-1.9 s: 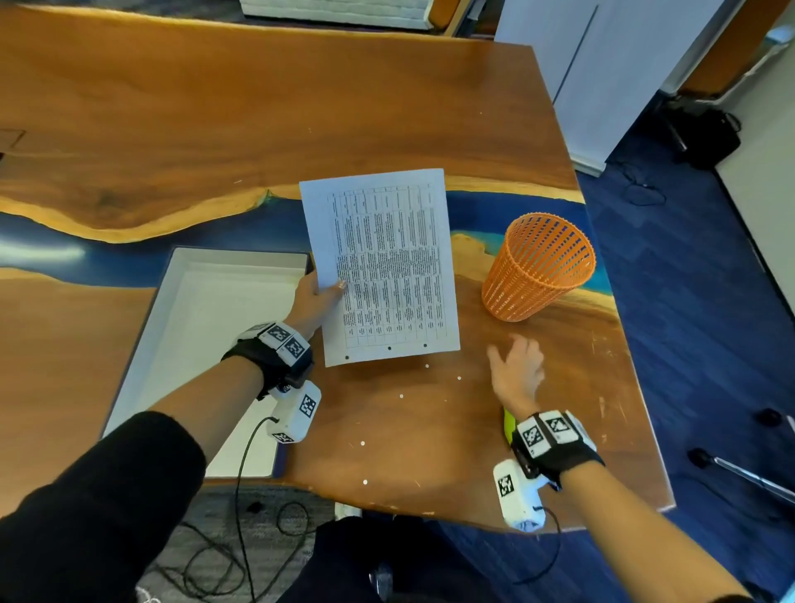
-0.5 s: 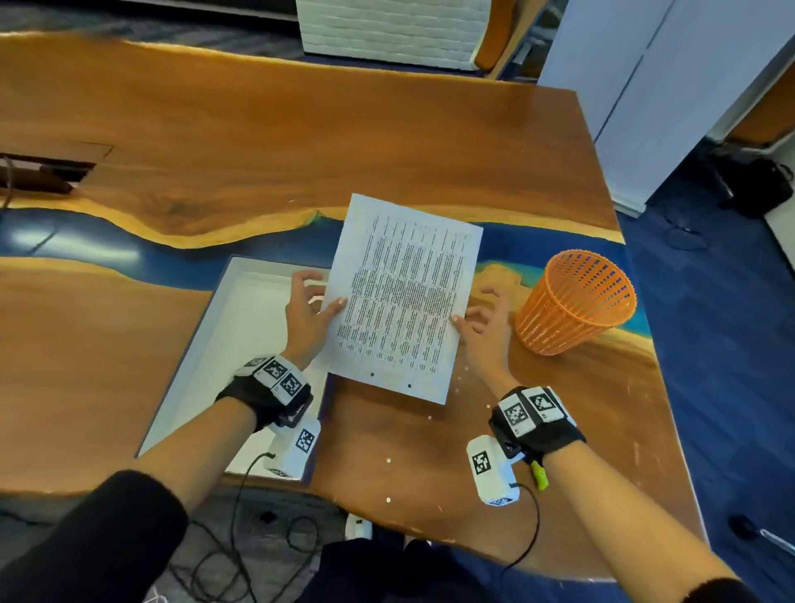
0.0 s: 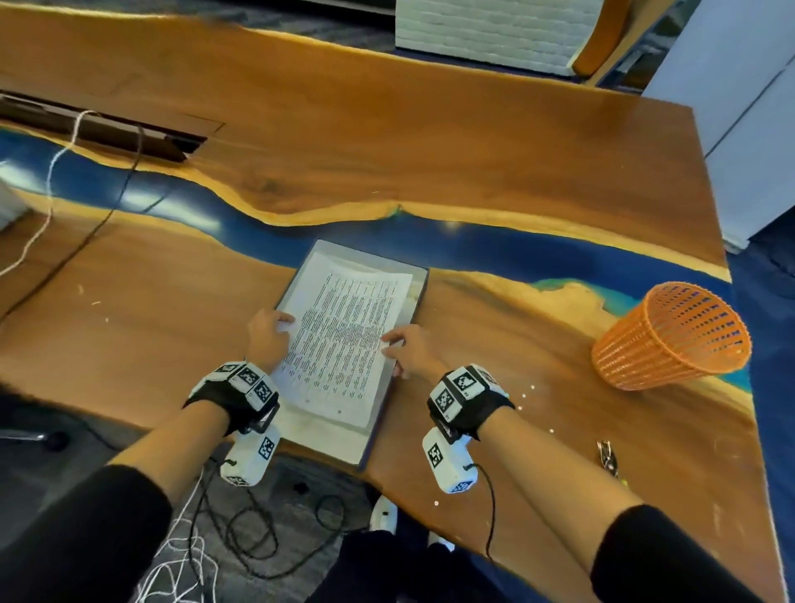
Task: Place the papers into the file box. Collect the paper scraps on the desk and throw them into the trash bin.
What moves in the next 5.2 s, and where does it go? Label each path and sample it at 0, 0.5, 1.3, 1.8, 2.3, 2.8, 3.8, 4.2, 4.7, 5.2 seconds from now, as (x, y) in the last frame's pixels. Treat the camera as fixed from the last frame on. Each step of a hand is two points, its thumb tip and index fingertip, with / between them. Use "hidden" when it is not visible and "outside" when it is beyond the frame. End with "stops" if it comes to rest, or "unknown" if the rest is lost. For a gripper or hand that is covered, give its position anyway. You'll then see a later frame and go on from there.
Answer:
small white paper scrap: (551, 430) (551, 430) (551, 430) (551, 430) (551, 430) (551, 430) (554, 433) (555, 435) (556, 433) (571, 385)
left hand: (276, 332)/(289, 321) (331, 330)/(335, 311) (481, 416)/(493, 361) stops
right hand: (386, 348)/(386, 340) (418, 348)/(411, 347) (560, 443)/(561, 432) (553, 434)/(550, 433) (557, 430)/(553, 433) (556, 437)/(557, 433) (560, 436)/(555, 437) (557, 437)/(554, 435) (559, 432)/(556, 436) (569, 391)/(567, 393)

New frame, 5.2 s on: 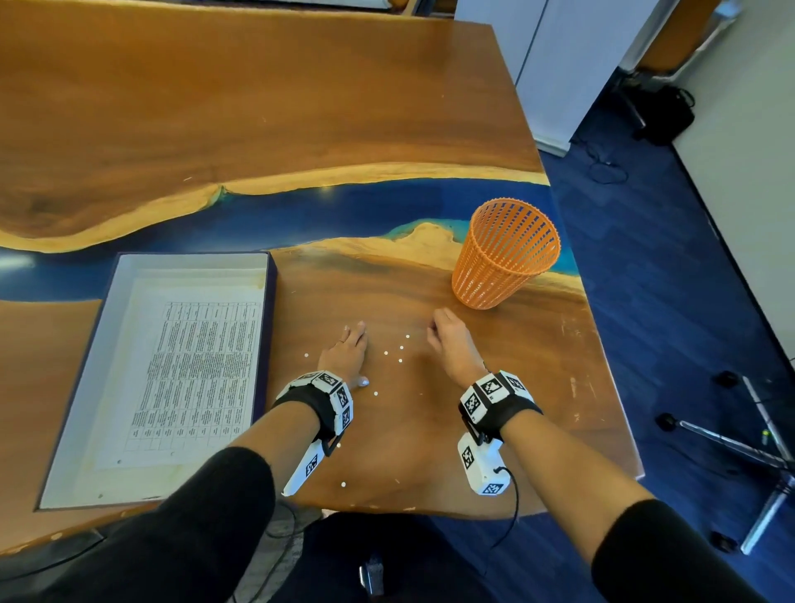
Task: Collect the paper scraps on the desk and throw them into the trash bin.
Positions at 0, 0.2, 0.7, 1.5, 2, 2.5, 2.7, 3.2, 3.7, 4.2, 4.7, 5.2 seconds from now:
small white paper scrap: (431, 326) (434, 273) (502, 235) hidden hidden hidden hidden hidden hidden hidden hidden hidden
small white paper scrap: (407, 336) (407, 336) (407, 336) (407, 336) (407, 336) (407, 336) (405, 338) (408, 337) (410, 276) (495, 219) hidden hidden
left hand: (365, 381)/(364, 330) (367, 378)/(364, 330) (364, 380)/(361, 331) (360, 383)/(362, 331) (353, 392)/(363, 331) (352, 394)/(362, 332) (350, 394)/(363, 332) (355, 396)/(363, 332) (354, 393)/(363, 333) (352, 393)/(362, 333) (352, 391)/(362, 332) (348, 384)/(363, 333)
right hand: (432, 331)/(431, 334) (435, 279)/(436, 282) (504, 235)/(499, 238) (496, 211)/(492, 215) (414, 334)/(417, 334) (408, 338)/(413, 338) (408, 336)/(414, 337) (415, 335)/(414, 337) (414, 280)/(413, 283) (504, 219)/(495, 227) (504, 209)/(504, 222) (419, 330)/(411, 322)

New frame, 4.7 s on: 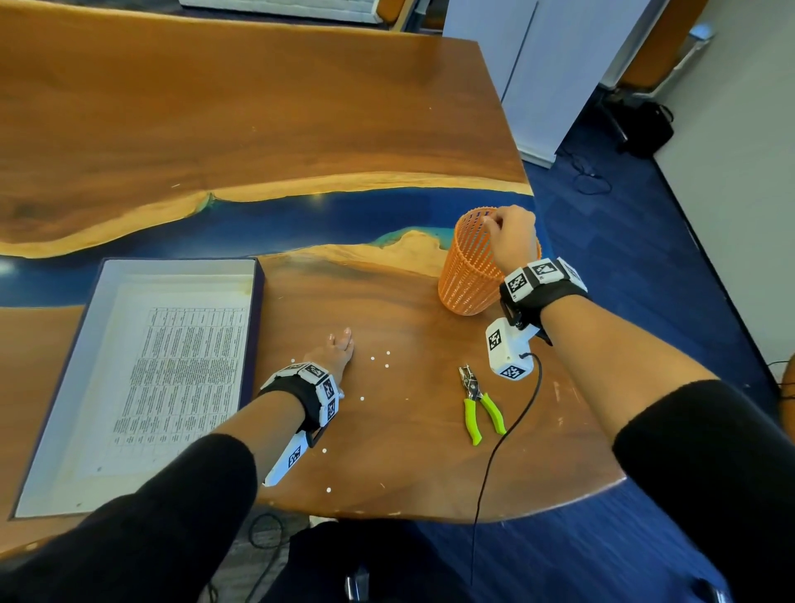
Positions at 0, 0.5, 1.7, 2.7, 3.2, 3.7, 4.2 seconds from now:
small white paper scrap: (389, 353) (389, 353) (389, 352) (484, 237) hidden hidden hidden
right hand: (488, 216)/(488, 228) (406, 335)/(398, 327) (393, 350)/(395, 355) (488, 240)/(484, 241) (502, 246)/(501, 246) (403, 328)/(401, 328) (387, 367)/(390, 365)

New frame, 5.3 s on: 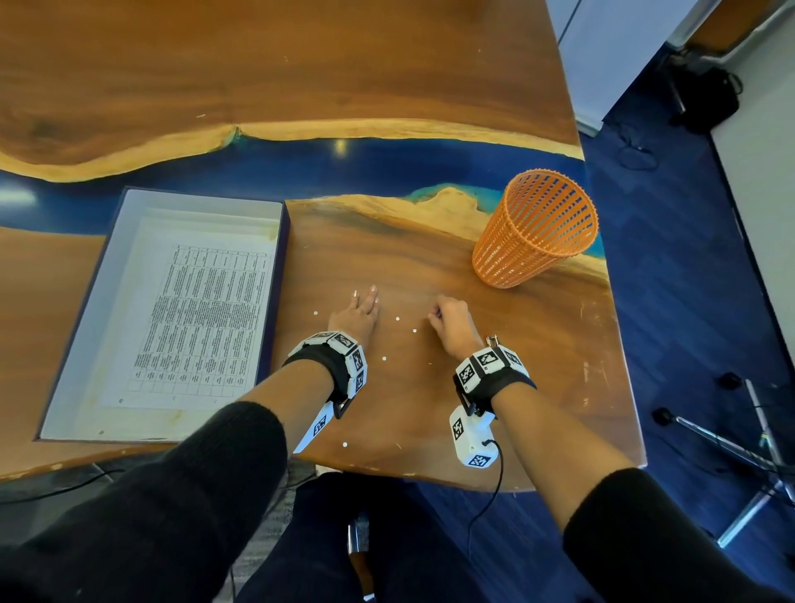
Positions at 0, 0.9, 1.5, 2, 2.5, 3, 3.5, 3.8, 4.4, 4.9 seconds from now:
small white paper scrap: (415, 331) (415, 331) (415, 331) (415, 331) (415, 331) (416, 331) (420, 313) (452, 235) (548, 212) hidden
right hand: (432, 314)/(434, 315) (424, 329)/(418, 334) (424, 331)/(426, 333) (419, 328)/(423, 331) (424, 327)/(427, 330) (419, 329)/(422, 332) (422, 316)/(424, 317) (451, 240)/(451, 243) (545, 216)/(547, 215) (430, 241)/(430, 242)

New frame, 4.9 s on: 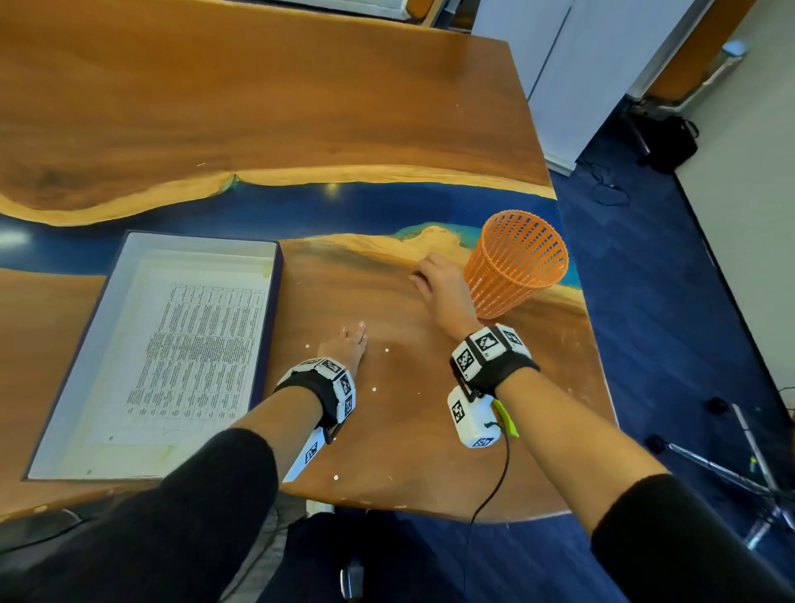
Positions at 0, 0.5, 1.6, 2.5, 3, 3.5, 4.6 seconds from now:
small white paper scrap: (386, 349) (386, 349) (390, 334) (518, 247) hidden hidden hidden
left hand: (345, 376)/(364, 332) (348, 370)/(364, 329) (347, 375)/(365, 332) (342, 377)/(364, 334) (345, 388)/(362, 339) (360, 408)/(354, 350) (361, 411)/(356, 351)
right hand: (416, 276)/(416, 277) (389, 350)/(392, 350) (390, 337)/(394, 338) (523, 245)/(516, 246) (469, 237)/(473, 239) (376, 388)/(377, 384) (380, 390)/(382, 390)

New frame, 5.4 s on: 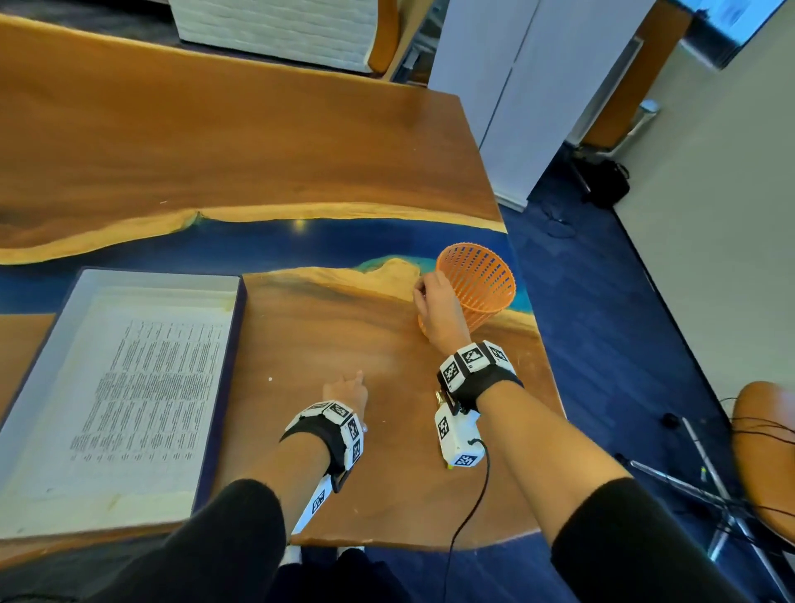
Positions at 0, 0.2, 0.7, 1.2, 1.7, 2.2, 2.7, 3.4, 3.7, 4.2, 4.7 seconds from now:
small white paper scrap: (419, 286) (459, 272) (471, 279) hidden hidden hidden hidden hidden hidden hidden hidden
left hand: (365, 422)/(359, 373) (365, 416)/(357, 364) (356, 412)/(352, 387) (359, 426)/(355, 371) (282, 438)/(286, 382) (265, 506)/(273, 408) (270, 510)/(272, 411) (273, 509)/(273, 419) stops
right hand: (415, 291)/(414, 295) (459, 270)/(454, 276) (473, 279)/(469, 282) (468, 265)/(468, 274) (331, 355)/(334, 356) (298, 479)/(301, 471) (299, 476)/(302, 475) (298, 470)/(302, 464) (302, 472)/(302, 465) (311, 486)/(309, 466) (309, 480)/(312, 482)

